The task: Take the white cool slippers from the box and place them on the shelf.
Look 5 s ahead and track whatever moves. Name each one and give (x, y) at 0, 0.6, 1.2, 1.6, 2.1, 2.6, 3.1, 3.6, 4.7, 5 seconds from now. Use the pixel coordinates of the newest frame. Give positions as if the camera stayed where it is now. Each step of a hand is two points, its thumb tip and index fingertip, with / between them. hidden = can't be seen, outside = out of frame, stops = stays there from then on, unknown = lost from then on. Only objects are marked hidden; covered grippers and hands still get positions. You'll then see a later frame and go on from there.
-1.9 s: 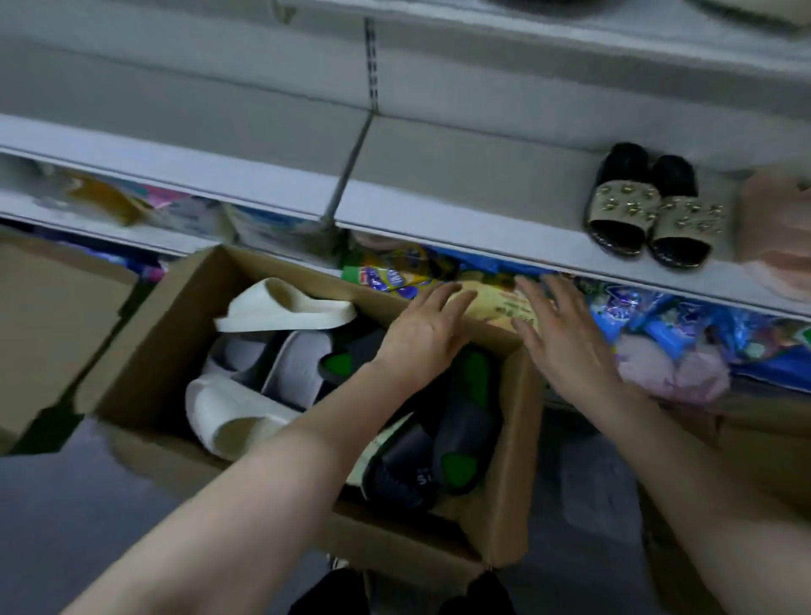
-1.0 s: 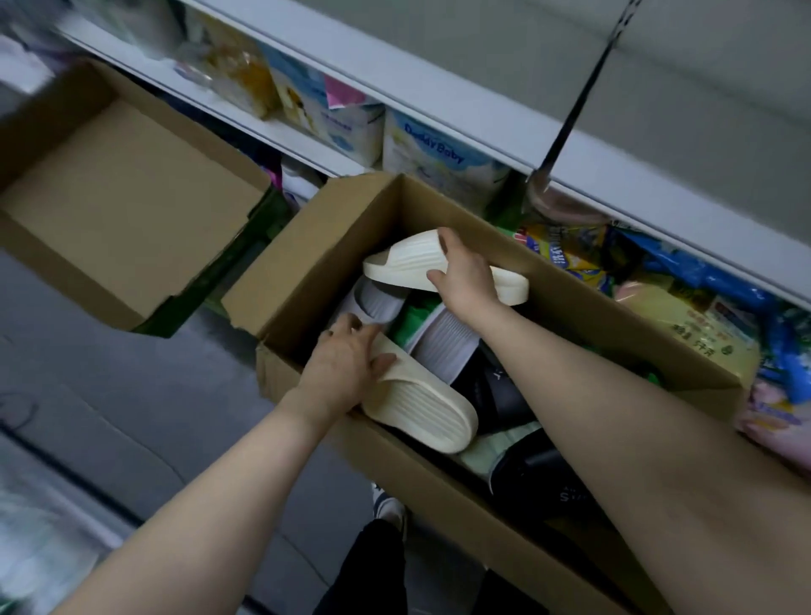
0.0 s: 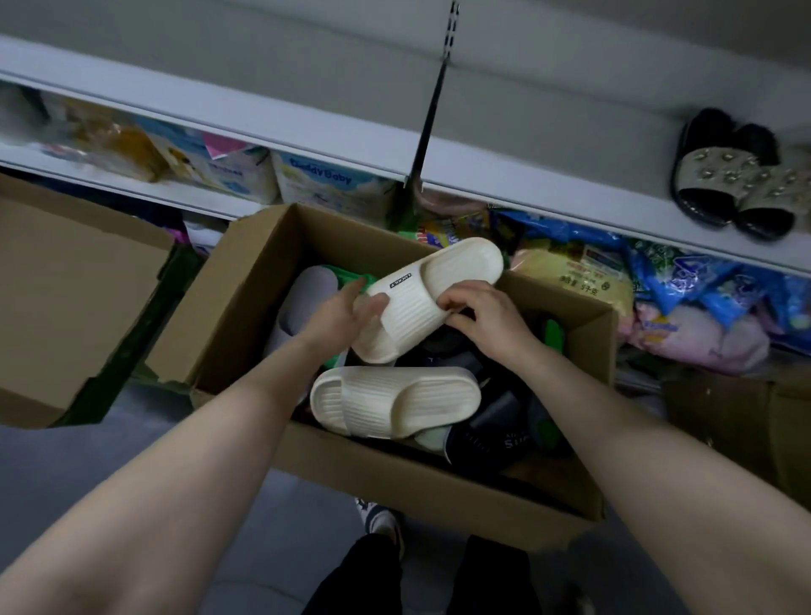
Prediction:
white slide slipper: (424, 297) (385, 316) (372, 332) (373, 342) (361, 331) (366, 305) (449, 257) (523, 175) (559, 138) (555, 136)
white slide slipper: (394, 401) (393, 408) (478, 346) (445, 382) (449, 364) (468, 329) (566, 255) (627, 183) (622, 146) (621, 149)
left hand: (389, 298)/(364, 279) (379, 327)/(359, 304) (379, 349)/(352, 297) (388, 359)/(352, 320) (371, 346)/(337, 316) (363, 312)/(338, 291) (450, 248)/(438, 234) (554, 147)/(506, 136) (574, 155)/(571, 96) (546, 172)/(554, 129)
right hand: (449, 322)/(441, 313) (448, 364)/(456, 348) (494, 243)/(516, 232) (439, 422)/(466, 339) (459, 355)/(467, 324) (474, 305)/(482, 276) (583, 240)/(595, 206) (638, 162)/(653, 133) (618, 157)/(627, 115) (610, 179)/(613, 143)

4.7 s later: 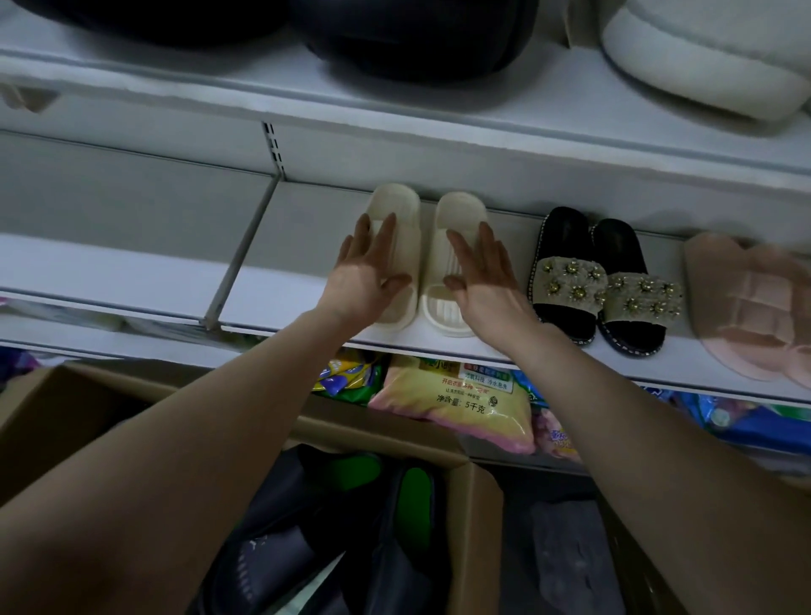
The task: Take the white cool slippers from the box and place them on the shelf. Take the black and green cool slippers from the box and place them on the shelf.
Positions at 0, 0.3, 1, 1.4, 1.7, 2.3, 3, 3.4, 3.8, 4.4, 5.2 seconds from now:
black slipper with green insole: (304, 488) (304, 488) (291, 496) (266, 519) (153, 545) (167, 551) (59, 517) (93, 345) (173, 287) (202, 250) (207, 235)
black slipper with green insole: (412, 545) (412, 545) (408, 565) (406, 565) (319, 555) (310, 557) (188, 515) (233, 344) (260, 289) (267, 258) (278, 242)
left hand: (402, 277)/(386, 215) (359, 307)/(364, 257) (262, 499)/(280, 454) (271, 520)/(276, 497) (175, 550)/(162, 533) (149, 573)/(167, 514) (29, 542)/outside (83, 368)/(39, 327) (149, 285)/(142, 245) (207, 282)/(197, 225) (112, 404)/(121, 347)
right hand: (451, 277)/(454, 231) (438, 306)/(439, 264) (382, 560)/(403, 512) (372, 580)/(391, 543) (274, 568)/(298, 529) (267, 570)/(336, 510) (123, 585)/(193, 510) (209, 381)/(229, 343) (256, 299)/(259, 262) (264, 286)/(252, 238) (247, 404)/(229, 352)

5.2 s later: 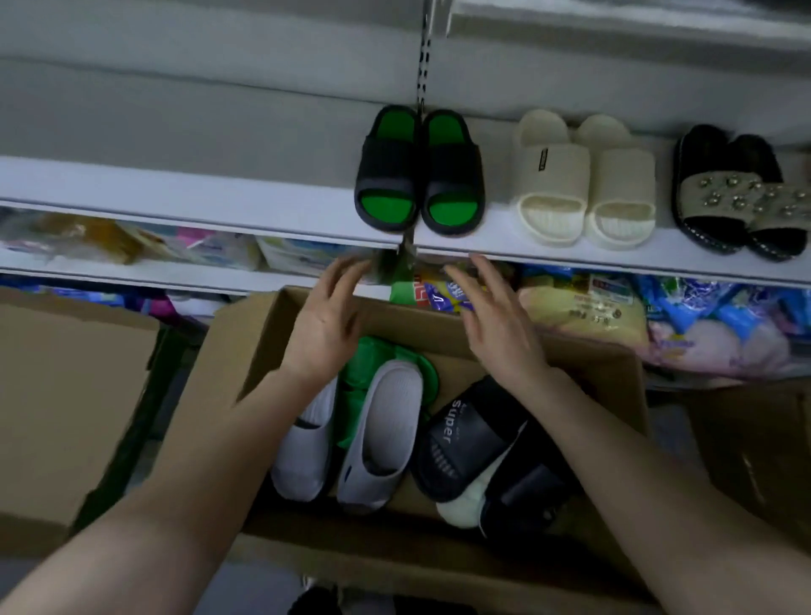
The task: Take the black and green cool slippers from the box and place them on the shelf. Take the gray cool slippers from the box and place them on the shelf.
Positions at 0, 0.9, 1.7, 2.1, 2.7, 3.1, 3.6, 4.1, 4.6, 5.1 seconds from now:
gray slide slipper: (305, 437) (343, 413) (433, 385) (424, 375) (307, 316) (181, 252) (208, 178) (215, 176) (227, 147) (225, 150)
gray slide slipper: (381, 435) (413, 428) (501, 390) (516, 379) (418, 300) (325, 234) (310, 196) (302, 184) (299, 151) (297, 151)
left hand: (361, 314)/(366, 265) (328, 446)/(333, 430) (451, 444)/(444, 414) (434, 425)/(420, 404) (298, 360)/(277, 330) (170, 268)/(149, 244) (207, 183)/(181, 160) (213, 210)/(205, 155) (223, 178)/(216, 113) (226, 205)/(218, 154)
right hand: (467, 311)/(451, 267) (410, 466)/(407, 469) (508, 442)/(518, 414) (526, 424)/(544, 408) (409, 338)/(431, 315) (288, 235)/(309, 219) (274, 177)/(294, 163) (265, 209)/(273, 155) (267, 173)/(271, 118) (311, 198)/(301, 156)

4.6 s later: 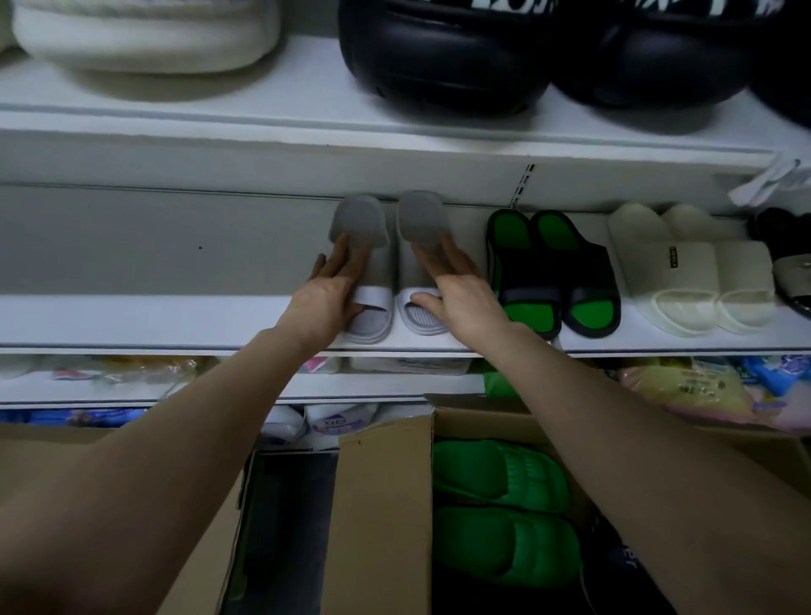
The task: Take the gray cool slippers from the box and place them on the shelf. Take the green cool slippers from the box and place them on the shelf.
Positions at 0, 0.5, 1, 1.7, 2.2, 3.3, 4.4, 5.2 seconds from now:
bright green slide slipper: (506, 547) (506, 547) (520, 557) (507, 564) (552, 543) (669, 590) (150, 430) (80, 316)
bright green slide slipper: (501, 476) (501, 476) (501, 476) (504, 482) (653, 505) (798, 601) (273, 409) (183, 322)
left hand: (361, 300)/(359, 239) (403, 340)/(389, 288) (541, 569)/(515, 530) (515, 576)/(502, 565) (573, 561)/(562, 539) (699, 608)/(629, 530) (161, 410)/(106, 380) (153, 351)/(140, 291)
right hand: (412, 293)/(415, 239) (492, 325)/(476, 283) (641, 488)/(615, 447) (533, 492)/(507, 475) (653, 533)/(665, 509) outside/(760, 555) (289, 409)/(315, 346) (216, 369)/(203, 305)

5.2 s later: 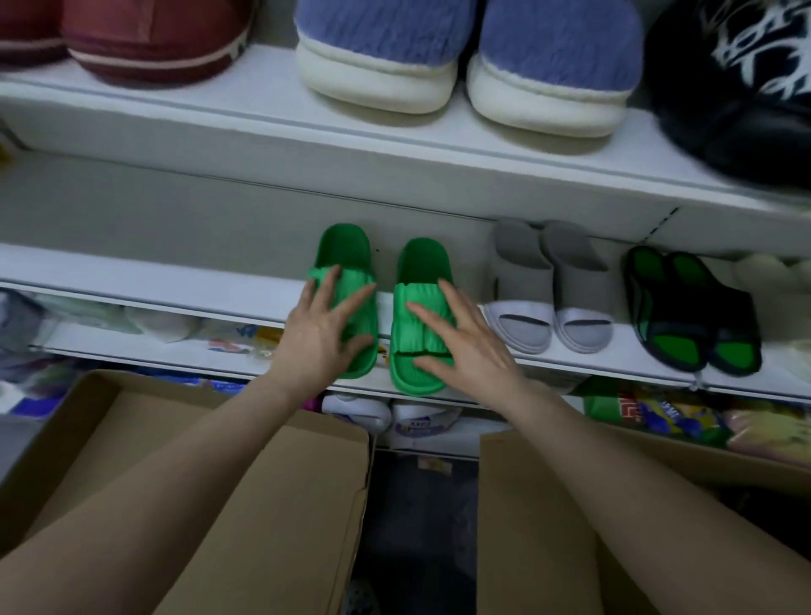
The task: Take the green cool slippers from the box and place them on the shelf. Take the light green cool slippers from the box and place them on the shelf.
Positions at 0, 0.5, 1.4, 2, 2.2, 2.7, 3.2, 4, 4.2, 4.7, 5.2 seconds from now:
bright green slide slipper: (342, 299) (346, 264) stops
bright green slide slipper: (422, 314) (416, 272) (410, 264) stops
black slipper with Super lettering: (737, 595) (737, 595) (737, 595) (775, 589) (758, 583) (713, 571) (746, 604) outside stops
black slipper with Super lettering: hidden hidden hidden outside outside (757, 570) (747, 573) (672, 557) (666, 560) (575, 538) (531, 502)
light green slide slipper: outside outside outside outside outside outside outside outside outside outside (701, 569)
light green slide slipper: hidden hidden hidden hidden hidden outside outside outside outside outside (805, 606)
left hand: (366, 335)/(364, 283) (325, 276)/(361, 240) (570, 406)/(585, 364) (795, 608)/(800, 560) (777, 605)/(777, 558) outside/(709, 591) (731, 589)/(708, 543) (778, 592)/(721, 553) outside/(746, 576) (710, 602)/(704, 551) (758, 604)/(728, 543)
right hand: (418, 357)/(413, 302) (410, 297)/(405, 256) (681, 428)/(676, 373) outside outside outside/(789, 587) outside outside outside outside outside/(782, 578)

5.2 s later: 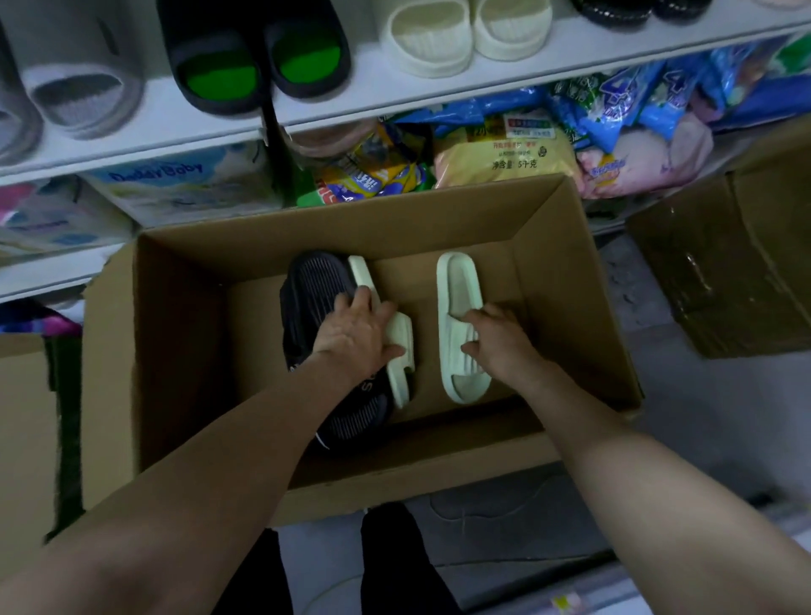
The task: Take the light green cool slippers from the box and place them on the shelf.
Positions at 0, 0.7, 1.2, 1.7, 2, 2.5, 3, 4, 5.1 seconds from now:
light green slide slipper: (385, 332) (320, 358) (382, 327) (388, 325) (353, 353) outside hidden outside outside
light green slide slipper: (461, 327) (366, 320) (458, 317) (466, 329) (452, 325) (279, 302) outside outside outside
left hand: (405, 344)/(391, 299) (324, 346)/(322, 305) (386, 377)/(368, 312) (376, 343)/(377, 284) (349, 375)/(360, 294) (150, 368)/(110, 308) outside outside outside
right hand: (463, 340)/(460, 310) (349, 326)/(380, 319) (433, 333)/(462, 311) (459, 337)/(475, 311) (453, 327)/(470, 290) (298, 307)/(307, 255) outside outside outside

